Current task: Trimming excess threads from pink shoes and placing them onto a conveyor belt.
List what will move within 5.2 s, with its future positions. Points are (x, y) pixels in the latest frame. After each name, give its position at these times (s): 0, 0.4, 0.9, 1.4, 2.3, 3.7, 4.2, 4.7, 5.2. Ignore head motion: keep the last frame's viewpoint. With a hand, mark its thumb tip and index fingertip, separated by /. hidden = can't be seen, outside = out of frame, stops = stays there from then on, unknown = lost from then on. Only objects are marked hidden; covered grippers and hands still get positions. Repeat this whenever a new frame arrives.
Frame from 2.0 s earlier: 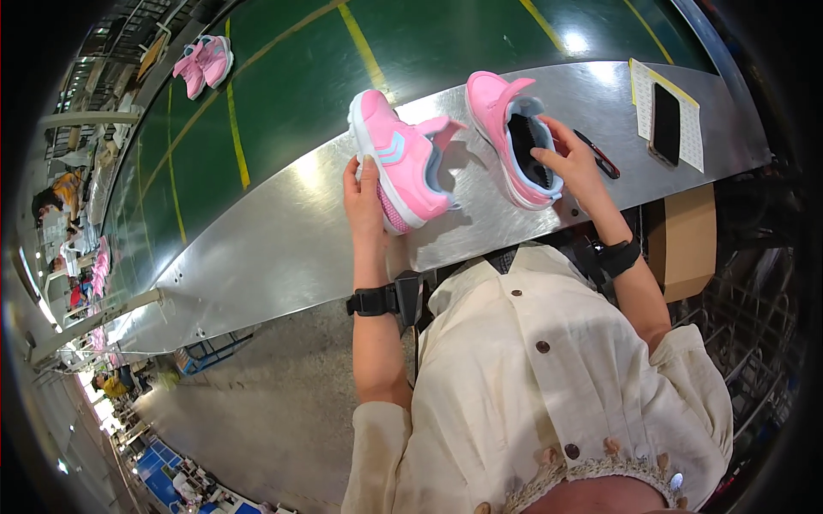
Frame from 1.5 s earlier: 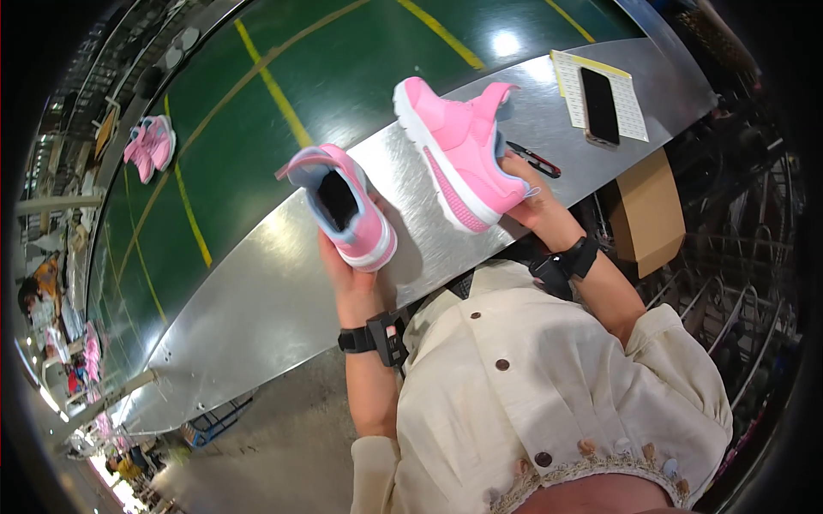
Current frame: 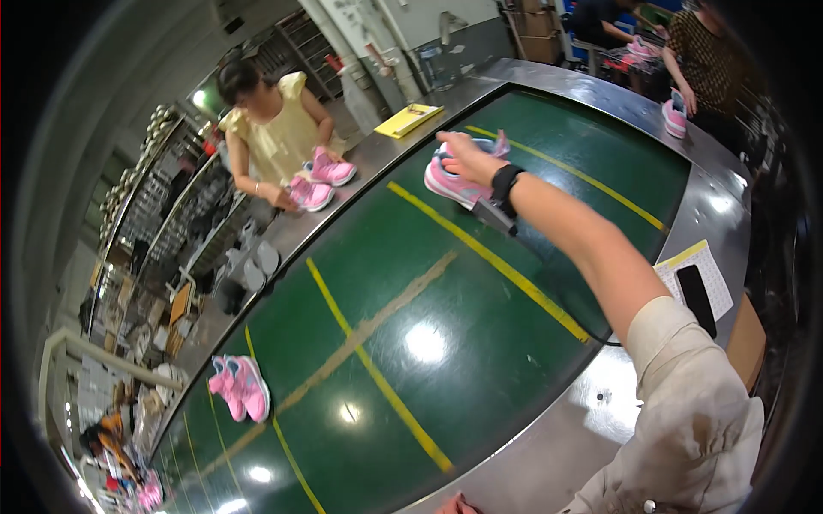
pink sneaker: (453, 184) (322, 180) stops
pink sneaker: (481, 149) (340, 164) stops
left hand: (466, 500)/(452, 489) (456, 485)/(447, 478) (444, 472)/(441, 467) (442, 468)/(418, 462) (462, 501)/(442, 490) outside/(579, 509) (582, 416)/(578, 420) stops
right hand: (438, 137)/(446, 144) (494, 326)/(484, 320) (583, 451)/(582, 461) (592, 427)/(579, 430) (571, 452)/(562, 450) (599, 403)/(606, 406) (576, 409)/(579, 407) (572, 407)/(575, 406) (576, 402)/(578, 402)

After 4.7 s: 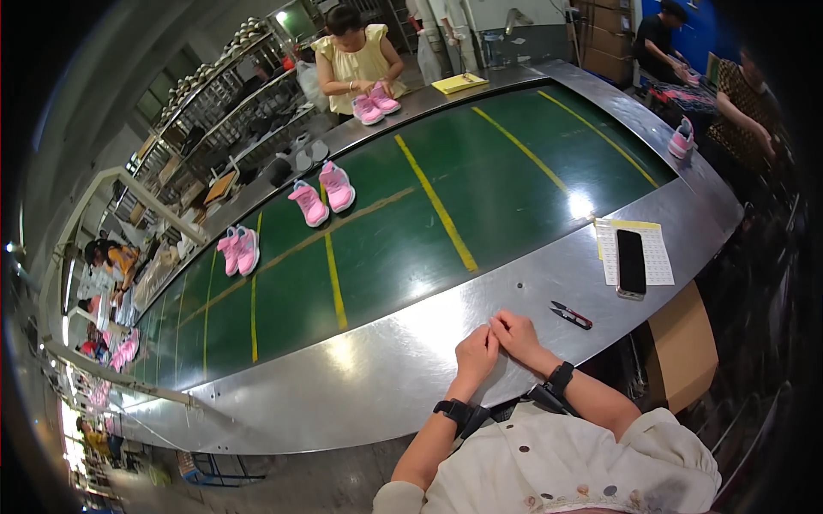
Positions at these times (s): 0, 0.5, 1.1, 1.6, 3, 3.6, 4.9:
pink sneaker: (682, 140) (682, 140) (682, 140) (682, 140) (682, 140) (627, 189) (566, 193)
pink sneaker: hidden hidden (724, 161) (724, 161) (724, 161) (637, 158) (576, 166)
left hand: (494, 330)/(490, 337) (498, 330)/(494, 335) (502, 330)/(499, 336) (496, 331)/(491, 332) (439, 300)/(433, 293) (460, 316)/(455, 304) (480, 295)/(470, 281)
right hand: (492, 321)/(496, 324) (497, 319)/(501, 323) (502, 319)/(505, 324) (535, 299)/(540, 292) (591, 262)/(579, 261) (655, 200)/(654, 182) (580, 189)/(593, 184)

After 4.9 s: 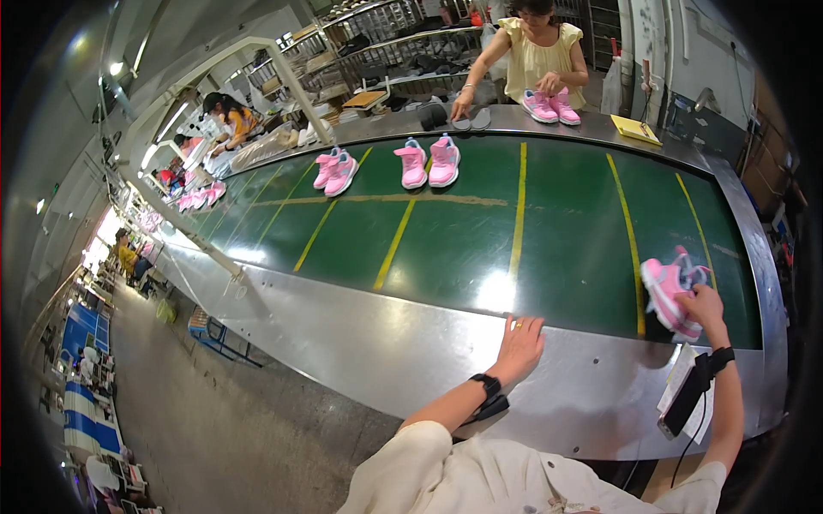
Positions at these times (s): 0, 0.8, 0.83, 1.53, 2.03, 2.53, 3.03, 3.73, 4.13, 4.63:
red and black thread snips: hidden (538, 408) (539, 409) (551, 419) (603, 400) (591, 393) (612, 392) (635, 395) stops
pink sneaker: (666, 296) (555, 389) (557, 390) (553, 386) (574, 397) stops
pink sneaker: (689, 278) (593, 380) (593, 380) (593, 380) (592, 397) (583, 392) (589, 393) (601, 396) (613, 393) (588, 379)
left hand: (541, 337)/(540, 319) (545, 365)/(556, 314) (544, 369)/(558, 313) (555, 327)/(547, 327) (601, 372)/(615, 338) (600, 345)/(587, 343) (596, 351)/(586, 347) (612, 369)/(606, 346) (615, 372)/(617, 351) (610, 413)/(612, 403)
right hand: (679, 299)/(692, 301) (538, 422)/(546, 400) (538, 423)/(546, 401) (551, 423)/(557, 410) (604, 409)/(619, 395) (580, 399)/(594, 379) (624, 403)/(637, 390) outside unknown

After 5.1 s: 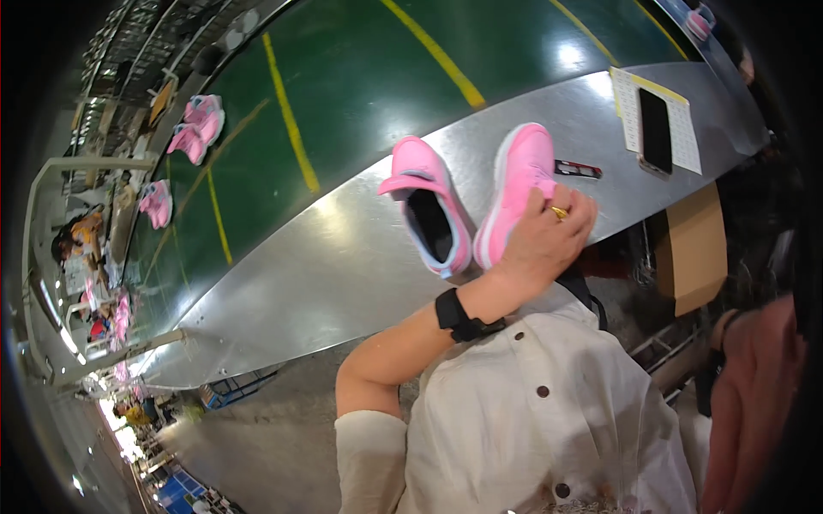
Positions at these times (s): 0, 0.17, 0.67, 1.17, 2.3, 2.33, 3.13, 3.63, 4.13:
red and black thread snips: (577, 168) (577, 168) (582, 155) (619, 126) (613, 191) (610, 189) (617, 138) (618, 165) (643, 175)
pink sneaker: (517, 190) (520, 191) (529, 168) (536, 184) (558, 186) (560, 185) (571, 202) (569, 191) (567, 202)
left hand: (572, 229)/(587, 199) (578, 232)/(594, 202) (548, 215)/(572, 194) (537, 222)/(530, 184) (569, 207)/(536, 162) (570, 205)/(538, 163) (558, 171)/(557, 163) (589, 230)/(598, 191) (592, 243)/(611, 210)
right hand: (757, 282)/(741, 275) (645, 184)/(630, 170) (590, 162)/(601, 155) (629, 147)/(615, 134) (604, 208)/(611, 176) (604, 202)/(610, 173) (602, 148)/(606, 152) (602, 168)/(602, 164) (636, 183)/(638, 174)

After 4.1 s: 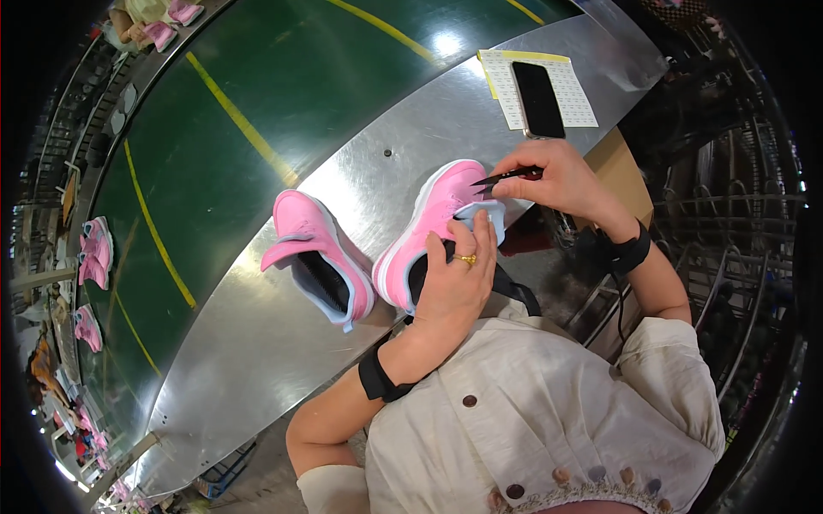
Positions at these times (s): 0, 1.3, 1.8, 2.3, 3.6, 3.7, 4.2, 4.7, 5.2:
red and black thread snips: (508, 176) (499, 194) (497, 187) (457, 187) (492, 199) (492, 201) hidden hidden hidden
pink sneaker: (319, 260) (319, 260) (319, 260) (319, 260) (224, 40) (214, 38) (210, 48) stops
pink sneaker: (432, 234) (438, 227) (441, 224) (361, 205) (260, 31) (261, 22) (247, 30) stops
pink sneaker: hidden hidden hidden outside outside outside outside (496, 3) (385, 148)
pink sneaker: hidden hidden hidden outside outside outside outside outside (405, 99)
left hand: (471, 265)/(481, 226) (480, 264)/(490, 227) (479, 261)/(488, 223) (406, 209)/(379, 177) (236, 26)/(220, 24) (267, 36)/(250, 24) (377, 184)/(361, 152) (392, 166)/(374, 140) (383, 140)/(346, 121)
right hand: (501, 191)/(502, 179) (502, 193)/(500, 196) (501, 181)/(497, 185) (455, 168)/(446, 191) (486, 193)/(488, 182) (485, 192)/(488, 183) (517, 19)/(519, 2) (515, 12)/(525, 10) (433, 137)/(428, 117)

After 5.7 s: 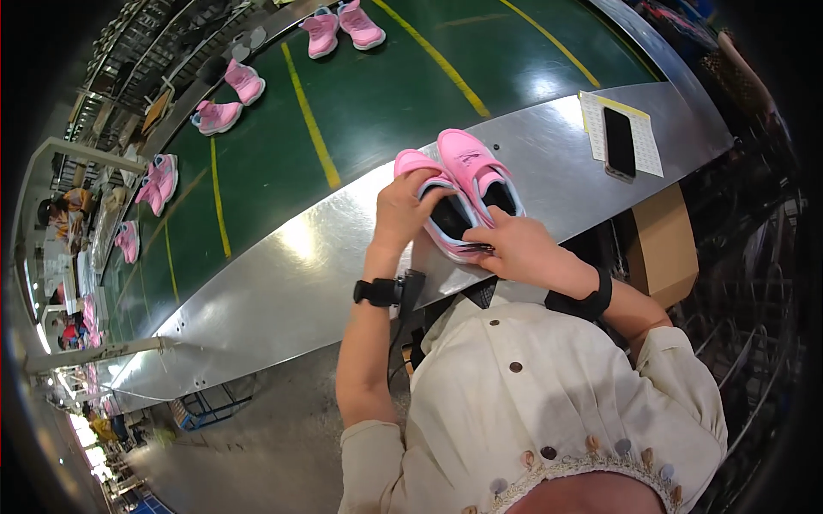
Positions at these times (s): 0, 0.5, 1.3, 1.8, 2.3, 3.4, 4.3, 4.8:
red and black thread snips: (478, 247) (477, 251) (489, 197) (482, 202) (527, 142) (562, 167) (480, 109) (538, 145)
pink sneaker: (440, 208) (438, 211) (456, 217) (474, 217) (455, 200) (470, 171) stops
pink sneaker: (481, 177) (481, 177) (481, 177) (481, 177) (481, 177) (481, 177) (516, 176) (511, 180)
left hand: (445, 189)/(436, 173) (415, 151)/(415, 164) (368, 190)/(387, 150) (394, 159)/(415, 152) (387, 140)/(399, 144) (457, 129)/(442, 109) (546, 203)/(547, 175) (506, 152)/(503, 128)
right hand: (481, 261)/(470, 241) (478, 262)/(467, 241) (488, 212)/(491, 184) (488, 217)/(488, 193) (531, 152)/(524, 145) (549, 169)/(546, 165) (480, 122)/(466, 123) (531, 172)/(527, 135)

